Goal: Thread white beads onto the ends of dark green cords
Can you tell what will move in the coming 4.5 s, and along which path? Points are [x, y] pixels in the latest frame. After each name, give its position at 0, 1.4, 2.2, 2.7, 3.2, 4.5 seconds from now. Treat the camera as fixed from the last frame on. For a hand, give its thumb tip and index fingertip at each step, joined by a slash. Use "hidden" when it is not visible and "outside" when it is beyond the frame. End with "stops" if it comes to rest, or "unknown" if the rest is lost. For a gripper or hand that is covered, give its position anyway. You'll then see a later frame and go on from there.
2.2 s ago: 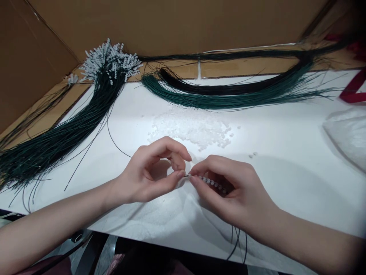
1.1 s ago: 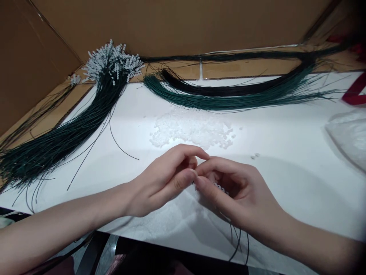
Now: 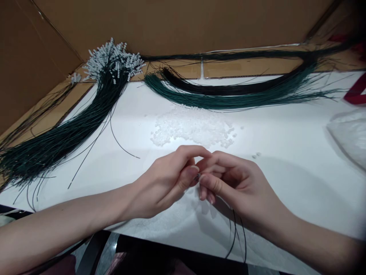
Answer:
dark green cord pair with white beaded end: [220, 196] [217, 196] [198, 185] [196, 175] [200, 176] [78, 150]
left hand: [195, 174]/[208, 158] [194, 181]/[210, 164] [167, 162]/[176, 147] [159, 156]/[173, 140] [181, 174]/[186, 164] unknown
right hand: [196, 174]/[199, 178] [194, 181]/[204, 174] [194, 195]/[201, 220] [201, 184]/[206, 215] [204, 185]/[211, 216] unknown

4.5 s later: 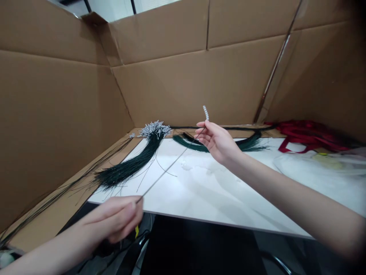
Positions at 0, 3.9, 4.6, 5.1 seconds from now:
dark green cord pair with white beaded end: [177, 159] [119, 152] hidden hidden
right hand: [206, 121]/[201, 126] [131, 136]/[134, 136] [158, 132]/[159, 133] [210, 125]/[210, 121]

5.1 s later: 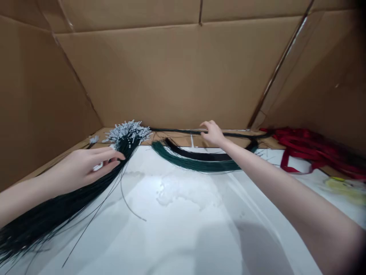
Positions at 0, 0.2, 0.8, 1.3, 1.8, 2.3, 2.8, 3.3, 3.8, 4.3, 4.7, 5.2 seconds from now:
pair of thin dark green cords: hidden hidden hidden hidden [188, 135] [222, 126] [252, 125] [194, 144] [200, 220] [209, 223] [208, 233] [201, 210]
right hand: [198, 130]/[199, 125] [189, 133]/[189, 128] [181, 137]/[181, 132] [183, 132]/[184, 127] [187, 136]/[186, 136] [239, 109]/[237, 110] [282, 89]/[267, 88] [191, 155]/[194, 170] [201, 209]/[194, 204] [203, 210]/[207, 217] [198, 213]/[202, 228] [200, 212]/[197, 226]

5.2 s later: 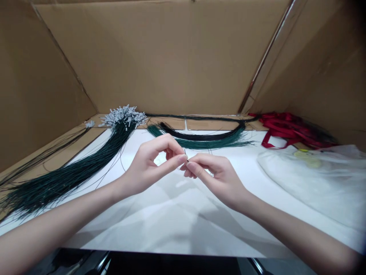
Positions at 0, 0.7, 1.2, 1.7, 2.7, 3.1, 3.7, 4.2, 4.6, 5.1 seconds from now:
pair of thin dark green cords: [189, 163] [191, 162] [191, 163] [221, 151] [252, 143] [243, 149] [223, 165] [212, 177] [225, 183] [226, 185]
left hand: [184, 158]/[181, 162] [189, 162]/[187, 164] [185, 162]/[186, 162] [189, 166]/[190, 169] [213, 171]/[216, 160] [227, 179]/[230, 168] [201, 168]/[203, 170] [206, 176]/[206, 177] [207, 182]/[207, 183] [209, 184]/[207, 184]
right hand: [188, 165]/[186, 175] [189, 162]/[187, 168] [191, 164]/[193, 172] [208, 129]/[213, 136] [246, 114]/[247, 122] [235, 129]/[236, 134] [220, 163]/[224, 171] [215, 177]/[218, 186] [216, 183]/[220, 190] [216, 187]/[221, 192]

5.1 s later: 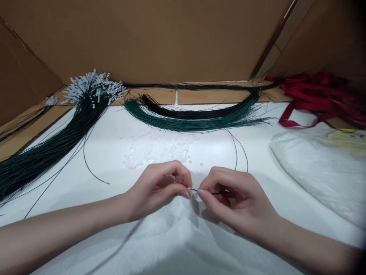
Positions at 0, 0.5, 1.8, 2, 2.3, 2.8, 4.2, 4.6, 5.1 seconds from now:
pair of thin dark green cords: [216, 192] [218, 193] [216, 194] [216, 193] [216, 193] [216, 193] [214, 186] stops
left hand: [191, 189]/[187, 189] [192, 188]/[188, 188] [191, 190]/[187, 188] [191, 190]/[189, 190] [191, 188]/[189, 188] [193, 189]/[188, 188] [196, 192]/[196, 185] [187, 189]/[200, 182] [187, 189]/[198, 181]
right hand: [201, 195]/[207, 205] [201, 195]/[207, 206] [203, 194]/[204, 206] [203, 193]/[203, 206] [202, 193]/[204, 205] [203, 194]/[204, 206] [203, 186]/[205, 195] [200, 191]/[200, 191] [202, 189]/[200, 197]

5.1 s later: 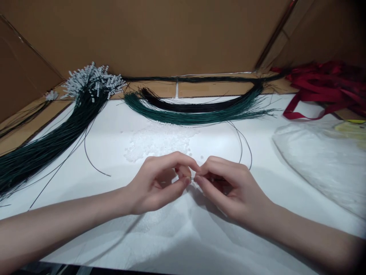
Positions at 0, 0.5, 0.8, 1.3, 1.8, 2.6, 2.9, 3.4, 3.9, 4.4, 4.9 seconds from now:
left hand: [187, 181]/[198, 172] [194, 151]/[191, 151] [193, 149]/[189, 151] [191, 170]/[194, 169] [192, 174]/[194, 169] [195, 170]/[192, 162] [195, 168]/[192, 161] [197, 166]/[192, 160] [197, 168]/[193, 162] [199, 170]/[195, 163] [197, 172]/[196, 161]
right hand: [203, 181]/[201, 189] [201, 183]/[201, 193] [201, 182]/[201, 192] [203, 174]/[202, 183] [205, 175]/[205, 185] [204, 173]/[206, 184] [205, 173]/[207, 184] [205, 172]/[211, 187] [206, 172]/[210, 186] [205, 173]/[208, 183] [202, 178]/[208, 180]

